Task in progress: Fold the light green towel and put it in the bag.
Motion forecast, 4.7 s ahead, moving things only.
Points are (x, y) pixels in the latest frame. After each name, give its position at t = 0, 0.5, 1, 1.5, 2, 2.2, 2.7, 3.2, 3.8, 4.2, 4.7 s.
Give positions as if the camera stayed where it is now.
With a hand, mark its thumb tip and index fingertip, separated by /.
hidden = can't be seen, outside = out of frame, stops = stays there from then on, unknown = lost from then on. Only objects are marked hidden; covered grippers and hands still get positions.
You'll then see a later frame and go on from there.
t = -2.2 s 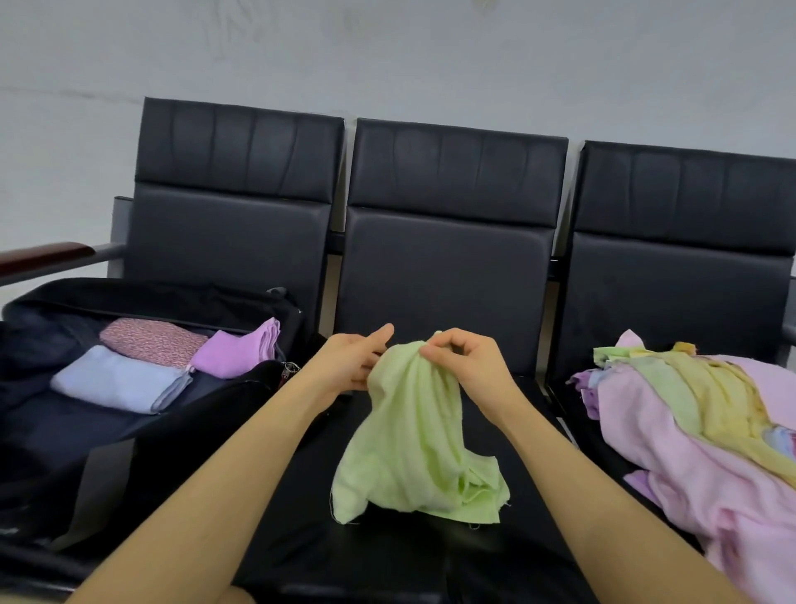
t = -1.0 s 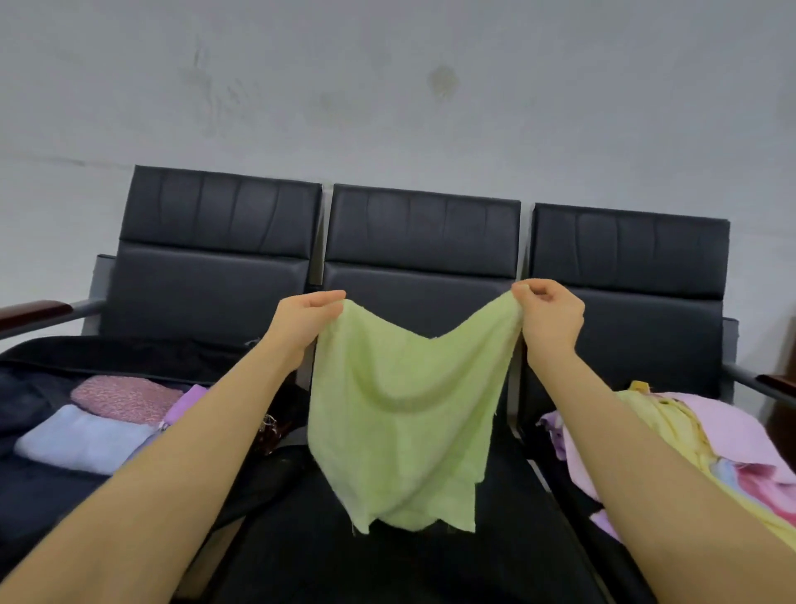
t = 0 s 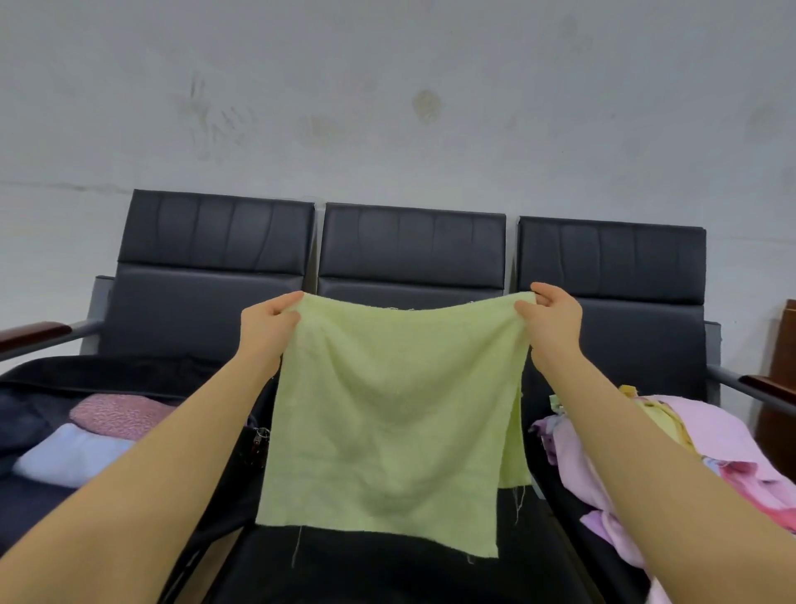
light green towel: (400, 421) (410, 420) (418, 421) (427, 452) (426, 440) (426, 459) (427, 364) (419, 462) (419, 507) (418, 507) (415, 533)
left hand: (292, 318)/(299, 292) (305, 319)/(295, 297) (308, 306)/(307, 297) (320, 320)/(314, 332) (309, 298)/(306, 318) (313, 319)/(310, 335) (331, 302)/(338, 308) (314, 410)/(316, 423) (337, 440)/(322, 453) (354, 443)/(347, 435) (379, 517)/(375, 485)
right hand: (523, 306)/(531, 286) (532, 309)/(527, 297) (547, 315)/(539, 303) (563, 338)/(554, 335) (577, 322)/(572, 319) (561, 340)/(558, 338) (532, 315)/(530, 312) (525, 415)/(525, 416) (511, 450)/(509, 453) (485, 446)/(491, 442) unknown

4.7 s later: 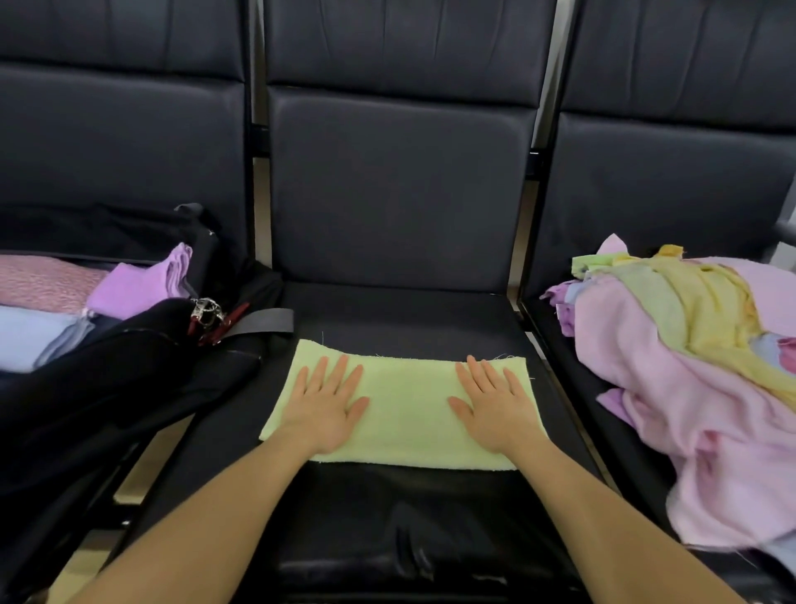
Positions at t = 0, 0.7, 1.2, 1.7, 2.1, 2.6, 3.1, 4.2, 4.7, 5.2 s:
light green towel: (404, 411) (401, 421) (361, 414) (402, 423) (433, 425) (412, 412) (403, 402) (406, 409) (408, 400) (413, 402)
left hand: (363, 397)/(357, 361) (315, 386)/(310, 358) (312, 347)/(312, 318) (392, 358)/(395, 328) (448, 351)/(436, 328) (391, 403)/(388, 370) (384, 392)/(376, 356) (367, 449)/(363, 439) (381, 439)/(367, 430) (368, 408)/(365, 404)

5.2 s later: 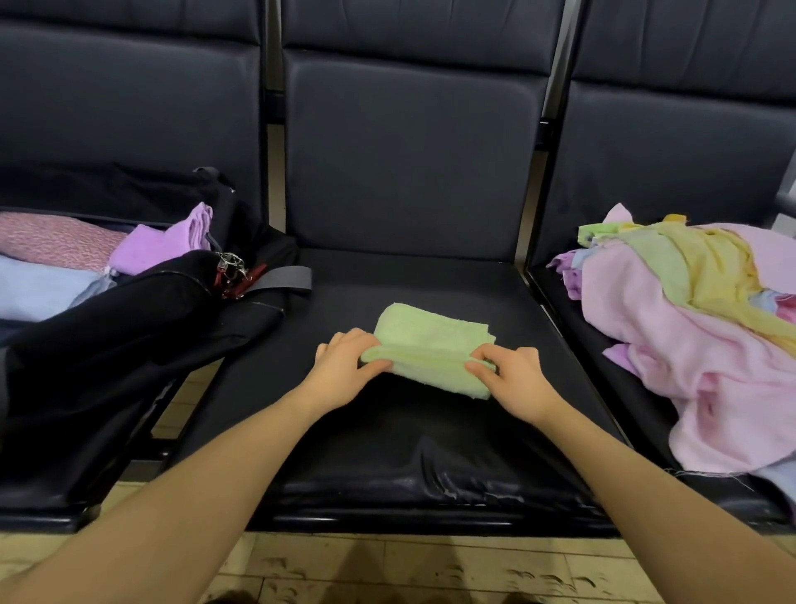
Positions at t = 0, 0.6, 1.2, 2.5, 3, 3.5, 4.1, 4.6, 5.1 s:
light green towel: (430, 351) (439, 360) (440, 363) (241, 260) (71, 211) (134, 280) (145, 279) (125, 264) (120, 266)
left hand: (388, 357)/(384, 355) (397, 345)/(390, 352) (394, 337)/(377, 328) (191, 229)/(185, 229) (28, 194)/(27, 201) (113, 267)/(113, 271) (141, 274)/(152, 254) (119, 245)/(137, 233) (351, 235)/(358, 212)
right hand: (467, 358)/(470, 372) (479, 358)/(485, 358) (479, 342)/(495, 335) (290, 220)/(313, 229) (113, 181)/(138, 182) (154, 256)/(171, 242) (162, 259)/(175, 230) (171, 229)/(186, 202) (406, 241)/(413, 227)

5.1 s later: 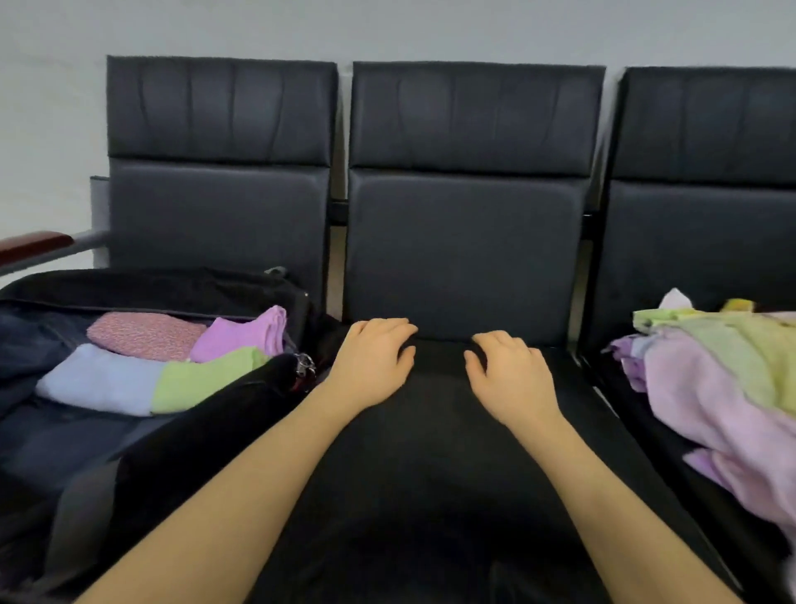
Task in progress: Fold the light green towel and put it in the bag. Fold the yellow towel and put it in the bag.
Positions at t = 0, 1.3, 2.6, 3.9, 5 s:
yellow towel: (774, 355) outside outside (641, 390) (480, 487)
left hand: (414, 341)/(419, 317) outside (788, 311)/(765, 325) (558, 215)/(540, 231) (373, 473)/(353, 465)
right hand: (468, 348)/(471, 330) outside outside (693, 216)/(664, 237) (507, 444)/(504, 425)

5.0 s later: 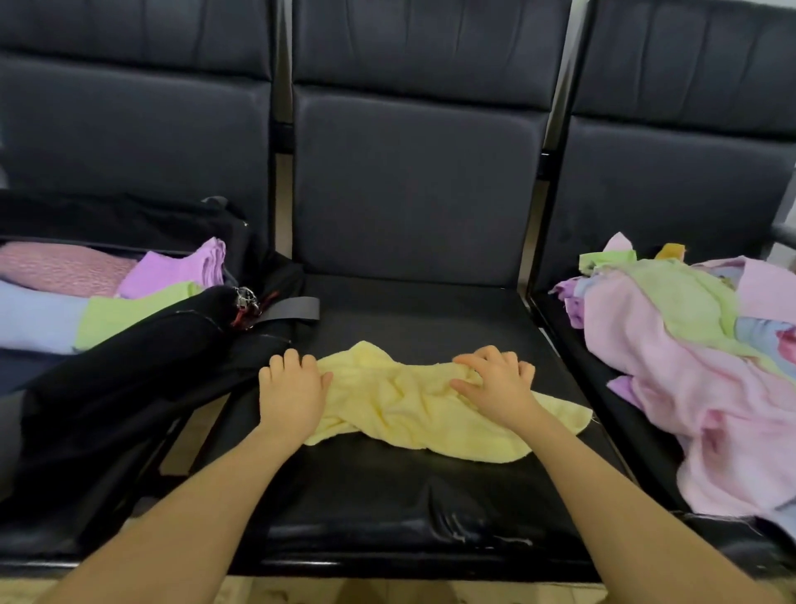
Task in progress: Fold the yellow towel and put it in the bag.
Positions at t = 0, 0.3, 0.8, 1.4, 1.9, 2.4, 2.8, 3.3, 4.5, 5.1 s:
yellow towel: (417, 408) (420, 403) (461, 397) (430, 395) (423, 387) (418, 399) (401, 397) (409, 398) (429, 297) (460, 280)
left hand: (321, 405)/(300, 398) (332, 333)/(322, 348) (452, 334)/(452, 322) (408, 292)/(404, 302) (388, 295)/(387, 305) (389, 324)/(401, 293) (364, 337)/(362, 309) (344, 311)/(338, 298) (315, 126)/(291, 48) (320, 93)/(306, 29)
right hand: (451, 375)/(450, 358) (457, 353)/(457, 361) (468, 311)/(458, 312) (428, 356)/(433, 353) (440, 330)/(436, 329) (418, 340)/(415, 313) (402, 330)/(398, 335) (431, 336)/(421, 313) (639, 139)/(654, 78) (695, 146)/(722, 90)

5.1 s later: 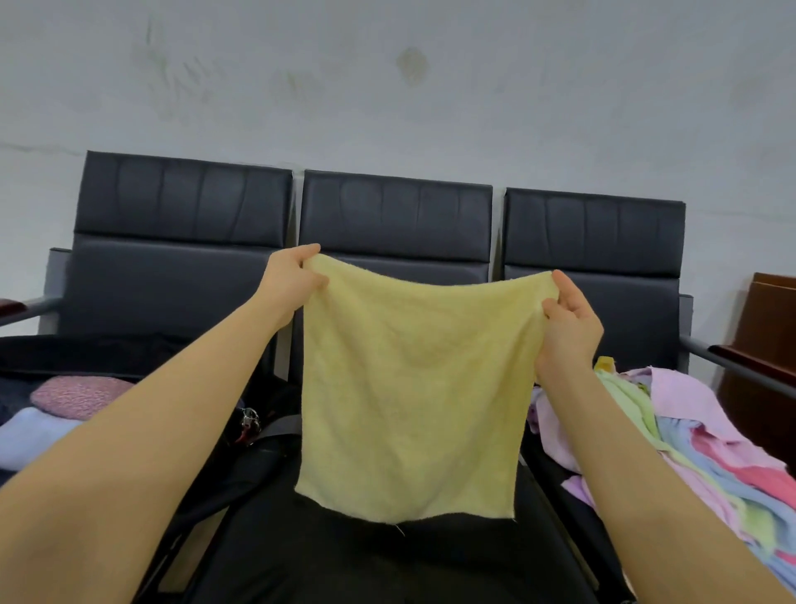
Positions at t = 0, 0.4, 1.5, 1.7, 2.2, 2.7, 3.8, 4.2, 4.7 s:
yellow towel: (417, 396) (430, 388) (414, 383) (415, 385) (430, 396) (420, 405) (414, 471) stops
left hand: (321, 279)/(314, 243) (330, 251)/(341, 242) (296, 237)/(299, 245) (289, 237)/(294, 242) (290, 244)/(294, 257) (317, 287)/(321, 300) (312, 418)/(309, 428) (324, 416)/(315, 419) (362, 429)/(354, 407)
right hand: (547, 308)/(556, 277) (561, 285)/(578, 266) (571, 270)/(563, 258) (577, 273)/(573, 258) (584, 264)/(582, 263) (533, 304)/(529, 303) (515, 413)/(517, 416) (507, 412)/(504, 416) (464, 425)/(468, 411)

